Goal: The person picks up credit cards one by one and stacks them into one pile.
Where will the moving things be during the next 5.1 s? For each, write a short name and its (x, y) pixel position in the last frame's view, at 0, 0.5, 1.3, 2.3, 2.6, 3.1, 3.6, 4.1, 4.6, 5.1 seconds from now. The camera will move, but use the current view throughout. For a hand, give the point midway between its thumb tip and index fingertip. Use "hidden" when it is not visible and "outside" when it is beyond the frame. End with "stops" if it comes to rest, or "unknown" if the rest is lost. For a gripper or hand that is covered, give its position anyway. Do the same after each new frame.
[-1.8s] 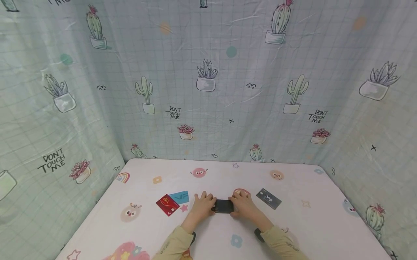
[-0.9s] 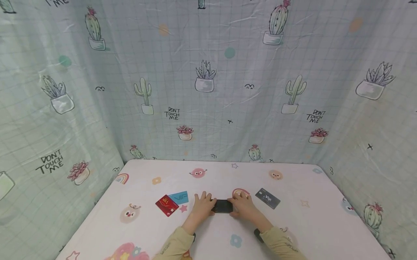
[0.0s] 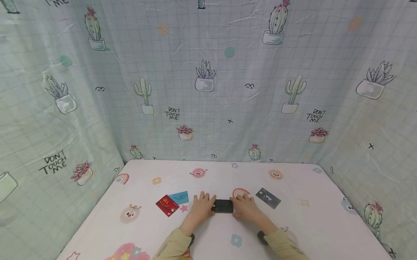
left hand: (214, 206) (219, 202) (238, 201) (260, 196) (261, 201) (263, 202) (267, 201) (265, 202) (264, 202) (262, 203)
right hand: (230, 207) (243, 209) (263, 208) (275, 206) (274, 205) (273, 204) stops

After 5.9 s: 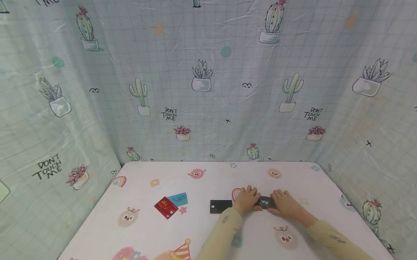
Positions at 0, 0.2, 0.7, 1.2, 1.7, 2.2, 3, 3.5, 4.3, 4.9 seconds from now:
dark gray VIP card: (265, 203) (265, 202) (266, 202) (267, 201) (268, 200) (266, 200) (262, 204) (256, 205) (245, 207) (238, 208)
left hand: (261, 203) (261, 203) (262, 203) (262, 202) (263, 200) (262, 200) (258, 205) (252, 207) (241, 209) (234, 210)
right hand: (269, 204) (269, 204) (269, 204) (269, 203) (270, 202) (268, 202) (264, 206) (257, 208) (247, 209) (240, 209)

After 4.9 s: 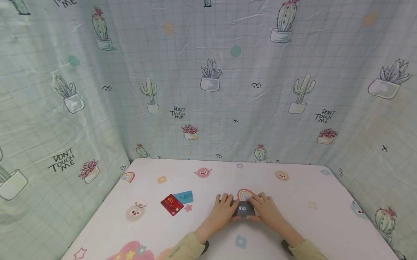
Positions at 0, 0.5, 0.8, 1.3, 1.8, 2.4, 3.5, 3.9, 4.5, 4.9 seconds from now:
dark gray VIP card: (243, 209) (237, 208) (234, 208) (229, 207) stops
left hand: (239, 210) (230, 210) (225, 209) (220, 208) stops
right hand: (246, 209) (240, 209) (238, 209) (236, 208) stops

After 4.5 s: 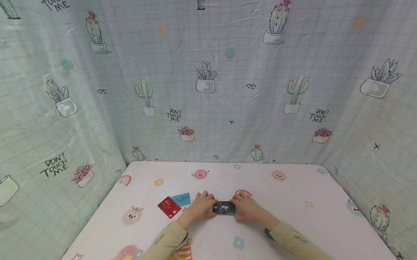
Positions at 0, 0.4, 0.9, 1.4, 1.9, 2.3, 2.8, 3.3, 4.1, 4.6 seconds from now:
left hand: (216, 209) (216, 210) (215, 209) (215, 209) (214, 210) (212, 213) (203, 221) (191, 224) (176, 219) (171, 214)
right hand: (231, 209) (231, 210) (231, 209) (232, 210) (234, 210) (233, 212) (227, 214) (220, 218) (207, 222) (199, 222)

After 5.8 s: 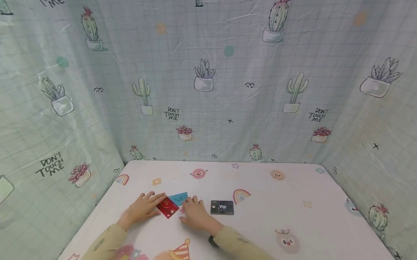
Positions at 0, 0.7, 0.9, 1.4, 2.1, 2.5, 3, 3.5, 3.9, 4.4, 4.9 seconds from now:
left hand: (161, 205) (161, 206) (161, 206) (163, 206) (164, 210) (165, 212) (163, 213) (165, 212) (166, 212) (167, 214) (167, 216)
right hand: (179, 212) (171, 212) (170, 213) (169, 212) (171, 213) stops

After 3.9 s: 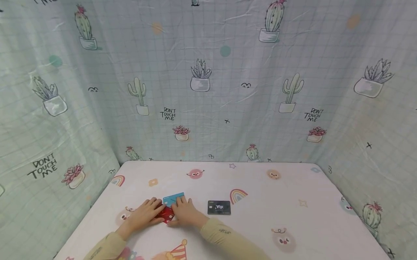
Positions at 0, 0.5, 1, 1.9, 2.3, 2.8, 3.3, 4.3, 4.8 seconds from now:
red credit card: (165, 214) (164, 214) (164, 214) (163, 215) (163, 216) (164, 216) (165, 217) (171, 219) (179, 219)
left hand: (163, 213) (163, 215) (164, 216) (164, 216) (164, 218) (163, 218) (164, 218) (170, 220) (176, 222)
right hand: (168, 217) (168, 216) (168, 216) (165, 217) (166, 218) (169, 217) (168, 218) (176, 220) (184, 221)

